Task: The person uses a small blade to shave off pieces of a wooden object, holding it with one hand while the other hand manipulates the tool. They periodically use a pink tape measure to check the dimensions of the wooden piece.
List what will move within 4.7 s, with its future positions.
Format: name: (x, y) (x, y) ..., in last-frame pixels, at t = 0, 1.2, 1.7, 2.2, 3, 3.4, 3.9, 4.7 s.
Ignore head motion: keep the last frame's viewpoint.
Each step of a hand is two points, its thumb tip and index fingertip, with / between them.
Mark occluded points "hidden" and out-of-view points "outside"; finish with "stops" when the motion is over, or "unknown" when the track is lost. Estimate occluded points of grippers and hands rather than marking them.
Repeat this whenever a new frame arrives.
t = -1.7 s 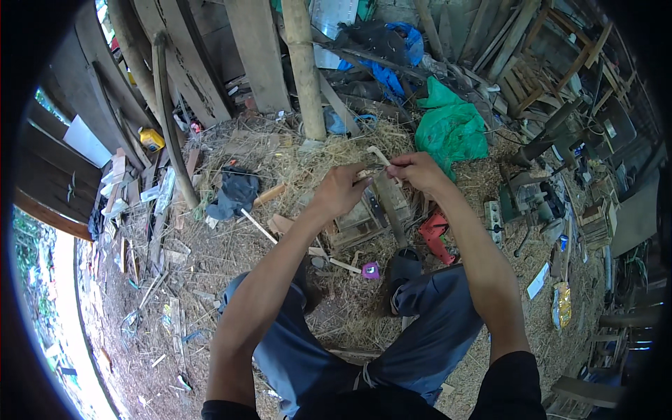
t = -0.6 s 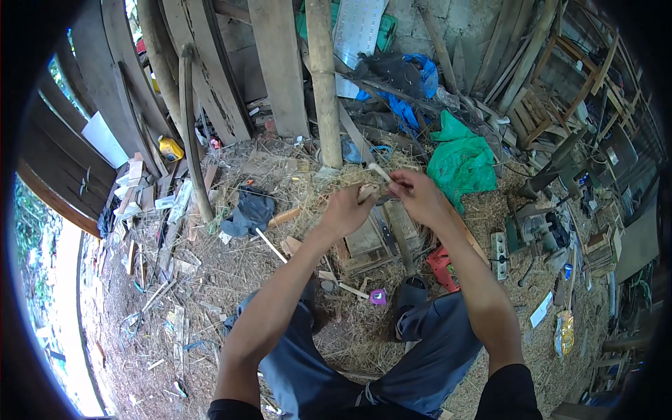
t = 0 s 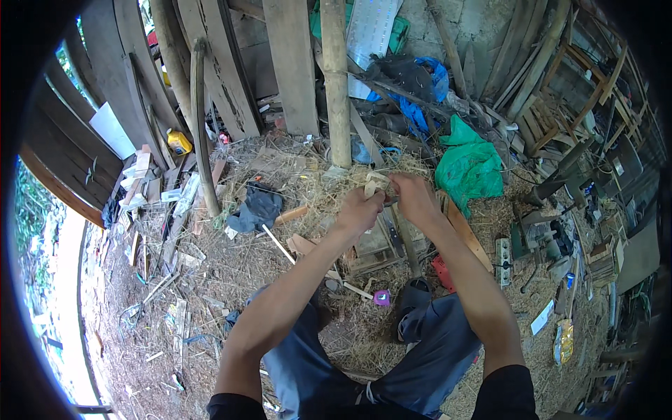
pale carved wooden handle: (371, 188) (319, 173) (354, 167) (348, 184) (364, 215) (362, 223) (359, 231) (359, 231)
thin U-shaped wooden handle: (382, 178) (398, 184) (363, 180) (361, 182) (371, 229) (375, 245) stops
straight pale wooden stick: (358, 291) (358, 291) (358, 291) (358, 291) (358, 291) (358, 291) (361, 297) (347, 300)
left hand: (383, 195)/(383, 203) (329, 182)/(325, 172) (358, 179)/(365, 176) (350, 187)/(354, 191) (372, 225)/(364, 221) (366, 225)/(361, 220) (354, 296)/(357, 290) (351, 297)/(352, 290)
right hand: (400, 187)/(393, 178) (398, 192)/(398, 187) (365, 194)/(371, 187) (368, 195)/(369, 190) (396, 229)/(396, 230) (380, 279)/(381, 282) (384, 299)/(387, 294) (370, 305)/(372, 297)

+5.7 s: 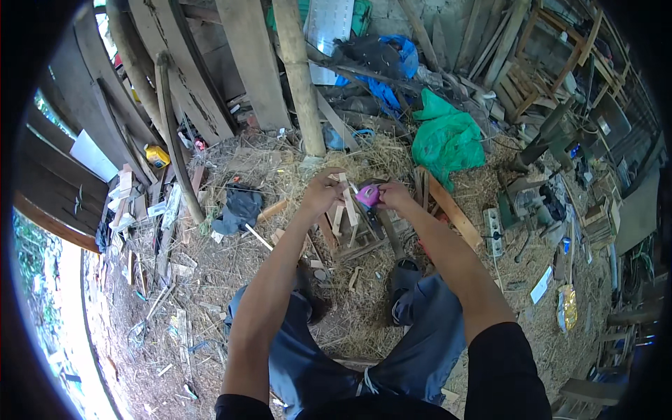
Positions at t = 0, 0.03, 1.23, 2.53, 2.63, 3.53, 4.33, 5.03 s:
straight pale wooden stick: (348, 199) (347, 200) (437, 251) (353, 187) (349, 188) (446, 247) (434, 252) (418, 207)
left hand: (348, 187)/(346, 173) (347, 187)/(346, 174) (440, 255)/(439, 252) (359, 197)/(364, 182) (353, 199)/(357, 180) (450, 248)/(449, 245) (437, 254)/(436, 253) (428, 213)/(424, 205)
right hand: (376, 197)/(376, 191) (376, 198)/(376, 192) (451, 260)/(451, 261) (381, 171)/(377, 165) (368, 175)/(366, 166) (465, 250)/(468, 250) (456, 263)/(455, 266) (433, 204)/(431, 200)

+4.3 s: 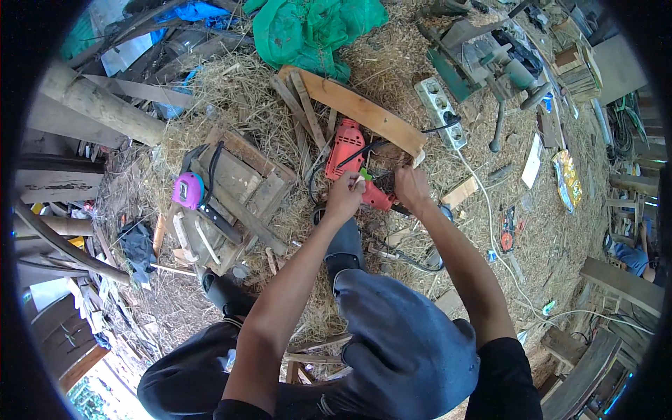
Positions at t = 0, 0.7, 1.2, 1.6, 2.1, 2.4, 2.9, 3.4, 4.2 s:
pale carved wooden handle: (182, 236) (182, 236) (182, 236) (182, 236) (182, 236) (182, 236) (182, 236) (174, 242) (149, 225)
straight pale wooden stick: (357, 182) (229, 199) (138, 247) (133, 233) (136, 232) (111, 258) (102, 249) (121, 252) (154, 263)
wooden-handled claw hammer: (242, 214) (242, 214) (242, 214) (260, 179) (261, 142) (248, 132) (143, 223) (176, 227) (157, 212)
left hand: (362, 183)/(361, 179) (250, 205)/(238, 188) (147, 249)/(145, 238) (137, 224)/(139, 219) (143, 228)/(146, 223) (116, 253)/(116, 243) (100, 237)/(103, 233) (122, 243)/(122, 239) (116, 239)/(122, 232)
right hand: (399, 179)/(401, 182) (255, 174)/(253, 164) (200, 200)/(207, 192) (255, 184)/(252, 160) (257, 167)/(251, 130) (244, 131)/(259, 100) (156, 230)/(169, 203) (188, 233)/(194, 213) (169, 222)/(175, 209)

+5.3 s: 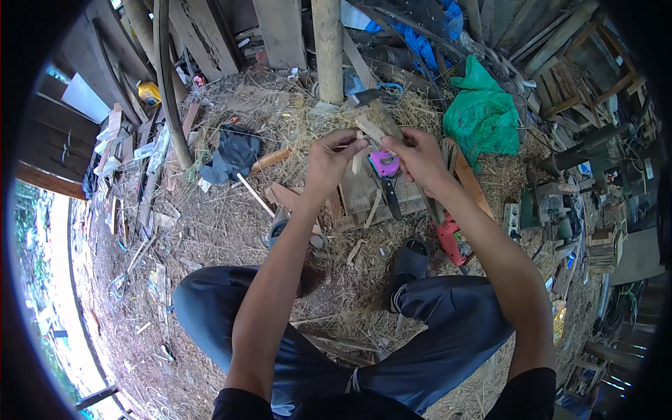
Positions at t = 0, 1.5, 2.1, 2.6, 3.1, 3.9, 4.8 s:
pale carved wooden handle: (373, 133) (390, 144) (386, 152) (388, 148) (369, 158) (358, 169) (362, 166)
straight pale wooden stick: (358, 157) (384, 176) (376, 160) (380, 158) (367, 170) (358, 181) (358, 181)
wooden-handled claw hammer: (404, 152) (411, 159) (419, 168) (425, 165) (408, 169) (393, 175) (394, 178)
left hand: (363, 149)/(361, 139) (375, 167)/(373, 166) (370, 167)/(370, 162) (372, 169)/(372, 164) (356, 166)/(352, 164) (344, 155)/(342, 151) (342, 194)/(336, 192)
right hand: (386, 141)/(387, 147) (394, 163)/(400, 156) (399, 145)/(401, 157) (402, 146)/(404, 154) (383, 160)/(387, 159) (366, 170)/(375, 167) (368, 165)/(375, 166)

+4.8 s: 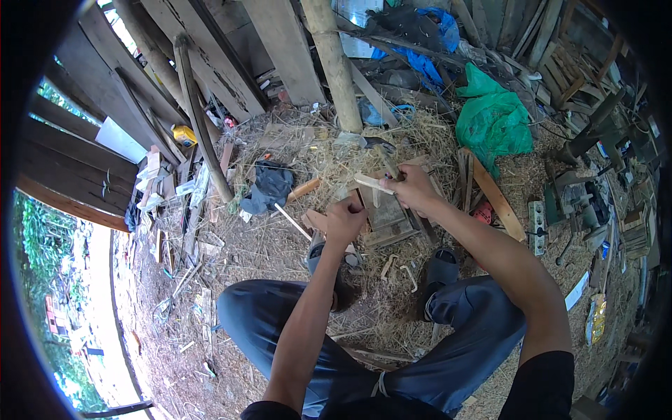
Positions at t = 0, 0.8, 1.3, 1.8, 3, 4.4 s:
pale carved wooden handle: (374, 184) (377, 185) (382, 187) (380, 186) (396, 192) (458, 196)
wooden-handled claw hammer: (406, 191) (406, 191) (408, 191) (408, 190) (425, 201) (473, 215)
left hand: (364, 212)/(358, 211) (364, 175)/(361, 170) (374, 182)/(373, 178) (362, 176)/(355, 162) (381, 193)/(382, 182) (409, 273)/(405, 259)
right hand: (381, 183)/(389, 183) (380, 182)/(391, 185) (382, 182)/(391, 184) (381, 183)/(391, 185) (405, 192)/(410, 190) (466, 204)/(468, 207)

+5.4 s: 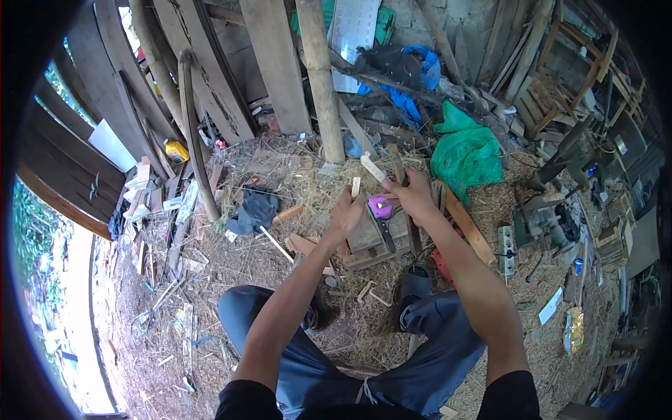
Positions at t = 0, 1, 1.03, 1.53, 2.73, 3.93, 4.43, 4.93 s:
pale carved wooden handle: (375, 170) (389, 177) (388, 177) (383, 170) (384, 167) (385, 171) (378, 190) (363, 205)
straight pale wooden stick: (356, 188) (352, 193) (354, 189) (366, 174) (369, 173) (358, 180) (368, 205) (360, 212)
wooden-handled claw hammer: (405, 194) (418, 197) (417, 197) (412, 190) (413, 188) (418, 189) (409, 202) (392, 208)
left hand: (367, 200)/(362, 194) (362, 195)/(355, 198) (365, 190)/(359, 195) (378, 174)/(370, 178) (378, 173)/(370, 169) (361, 182)/(364, 176) (366, 208)/(370, 202) (359, 214)/(361, 210)
right hand: (388, 182)/(393, 181) (399, 189)/(402, 185) (398, 190)/(402, 185) (392, 181)/(395, 173) (394, 178)/(396, 168) (401, 177)/(402, 175) (391, 190)/(391, 190) (374, 202)/(373, 202)

